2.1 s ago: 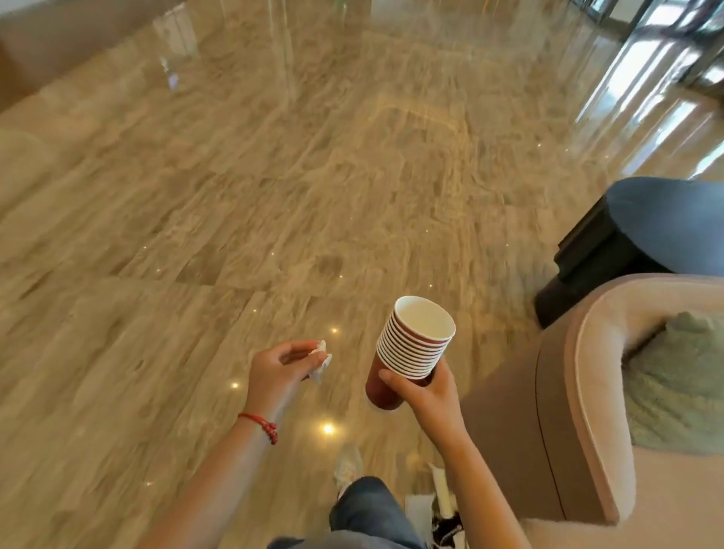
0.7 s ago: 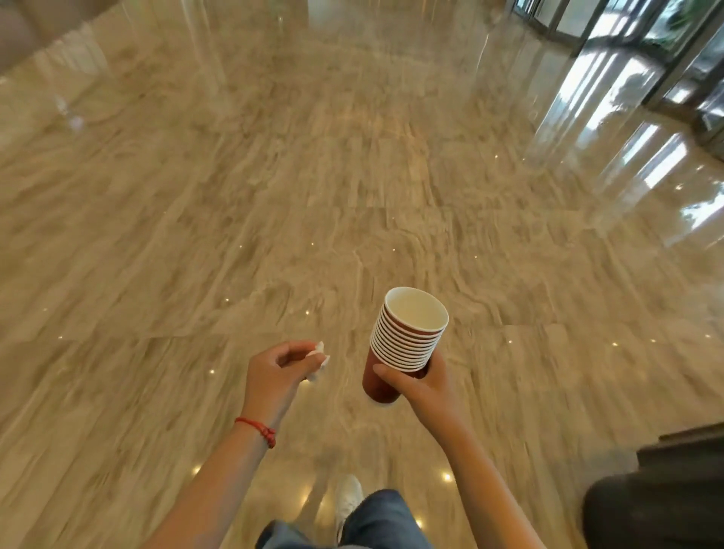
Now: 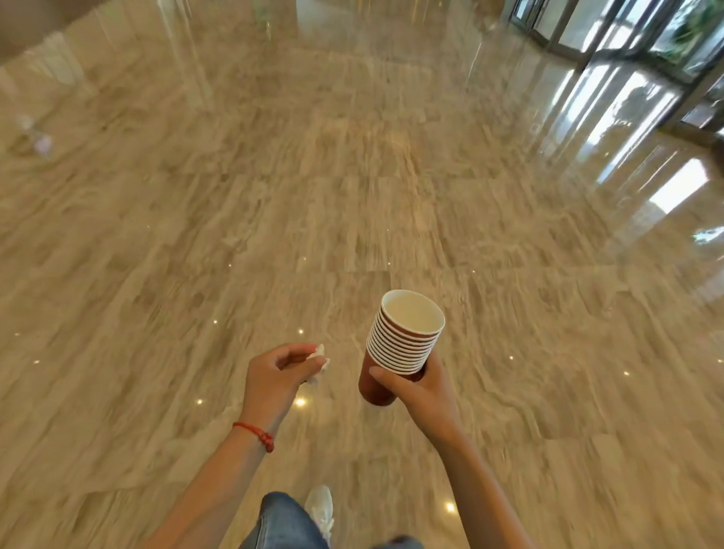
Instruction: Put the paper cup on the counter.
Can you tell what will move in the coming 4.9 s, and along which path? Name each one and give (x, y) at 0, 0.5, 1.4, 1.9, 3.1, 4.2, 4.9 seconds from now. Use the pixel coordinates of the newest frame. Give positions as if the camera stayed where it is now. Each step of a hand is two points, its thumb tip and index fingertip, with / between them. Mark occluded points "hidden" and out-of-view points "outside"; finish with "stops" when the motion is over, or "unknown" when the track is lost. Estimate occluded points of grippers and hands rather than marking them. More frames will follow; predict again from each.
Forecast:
stack of red paper cups: (402, 345) (394, 193) (364, 65) (373, 29) outside outside outside
crumpled white paper ball: (318, 360) (339, 199) (330, 67) (345, 34) outside outside outside
left hand: (325, 356)/(320, 347) (342, 197)/(340, 190) (333, 67)/(331, 61) (347, 34)/(345, 29) outside outside outside
right hand: (373, 375)/(389, 343) (376, 205)/(388, 191) (352, 70)/(362, 67) (364, 32)/(370, 32) outside outside outside

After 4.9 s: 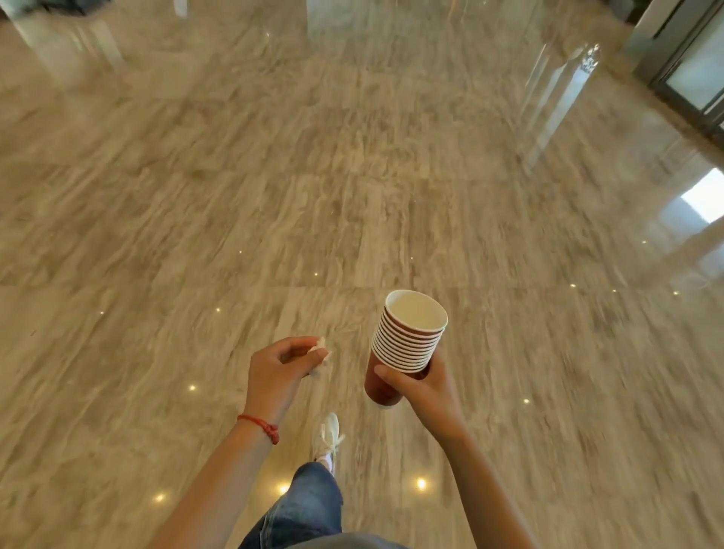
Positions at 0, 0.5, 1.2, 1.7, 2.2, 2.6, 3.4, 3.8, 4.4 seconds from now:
stack of red paper cups: (406, 346) (412, 165) (417, 64) (419, 20) outside outside outside outside outside
crumpled white paper ball: (319, 353) (352, 166) (380, 60) (387, 17) outside outside outside outside outside
left hand: (324, 349)/(319, 338) (357, 164)/(353, 159) (384, 61)/(383, 55) (389, 18)/(388, 12) outside outside outside outside outside
right hand: (376, 370)/(395, 339) (391, 177)/(405, 166) (404, 71)/(413, 66) (407, 24)/(415, 23) outside outside outside outside outside

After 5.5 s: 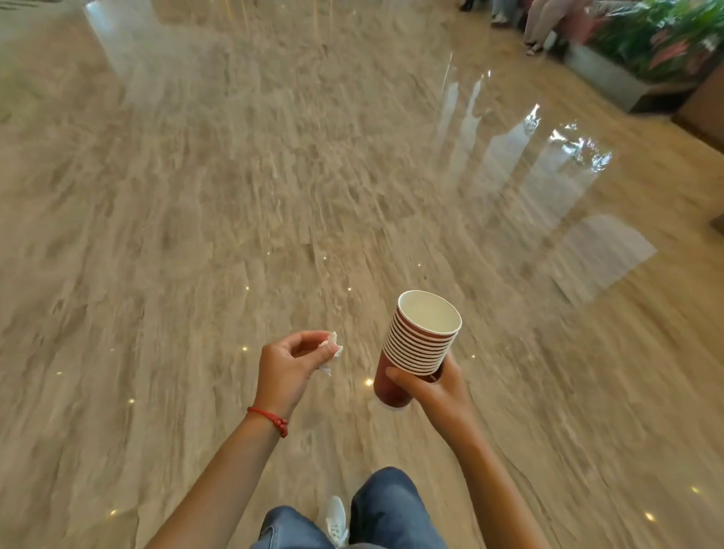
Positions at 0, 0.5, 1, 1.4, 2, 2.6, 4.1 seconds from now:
stack of red paper cups: (417, 348) (434, 193) (447, 128) (472, 90) (535, 63) (595, 50) outside
crumpled white paper ball: (330, 350) (378, 200) (405, 121) (437, 79) (506, 50) (574, 32) outside
left hand: (339, 345)/(333, 333) (383, 200)/(379, 193) (409, 119)/(406, 115) (440, 79)/(439, 75) (510, 50)/(509, 48) (577, 32)/(578, 31) outside
right hand: (389, 375)/(405, 344) (415, 205)/(427, 193) (431, 137)/(442, 125) (455, 96)/(469, 89) (520, 63)/(532, 64) (579, 50)/(592, 53) outside

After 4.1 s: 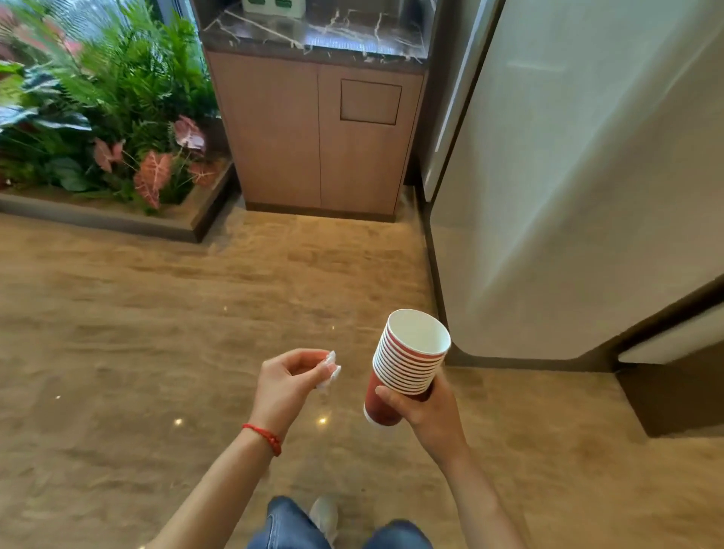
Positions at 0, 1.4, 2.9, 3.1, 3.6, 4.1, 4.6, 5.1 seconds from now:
stack of red paper cups: (406, 366) (398, 90) (402, 29) (404, 31) (412, 28) (417, 24) stops
crumpled white paper ball: (329, 369) (360, 69) (367, 20) (371, 21) (379, 16) (384, 14) stops
left hand: (338, 362)/(335, 358) (363, 67)/(362, 65) (369, 20)/(368, 16) (373, 20)/(372, 17) (380, 16)/(380, 13) (386, 13)/(385, 10) stops
right hand: (378, 397)/(399, 363) (382, 80)/(394, 73) (385, 22)/(400, 9) (388, 27)/(401, 13) (397, 19)/(412, 14) (403, 15)/(416, 14) stops

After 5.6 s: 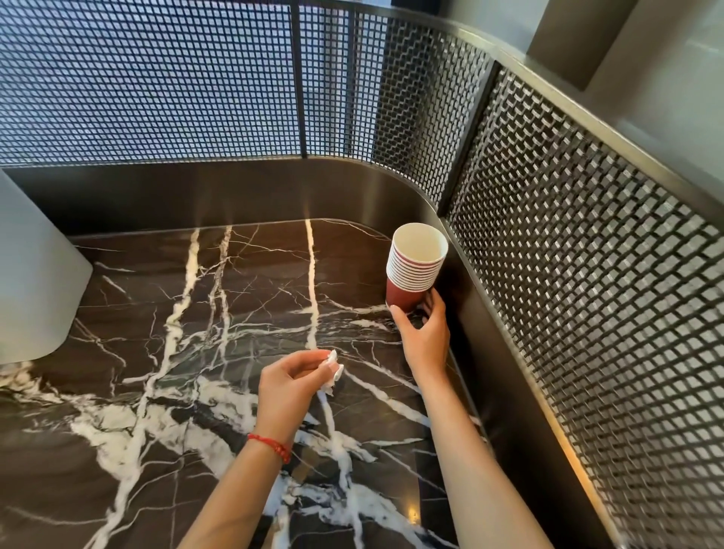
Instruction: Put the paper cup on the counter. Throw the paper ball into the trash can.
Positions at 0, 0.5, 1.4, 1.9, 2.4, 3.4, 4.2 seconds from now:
crumpled white paper ball: (331, 369) (320, 413) outside outside outside outside outside
left hand: (335, 361)/(332, 352) (325, 406)/(321, 396) outside outside outside outside (331, 548)/outside
right hand: (391, 308)/(429, 288) (377, 377)/(406, 335) outside/(425, 534) outside outside outside/(377, 534) outside/(376, 536)

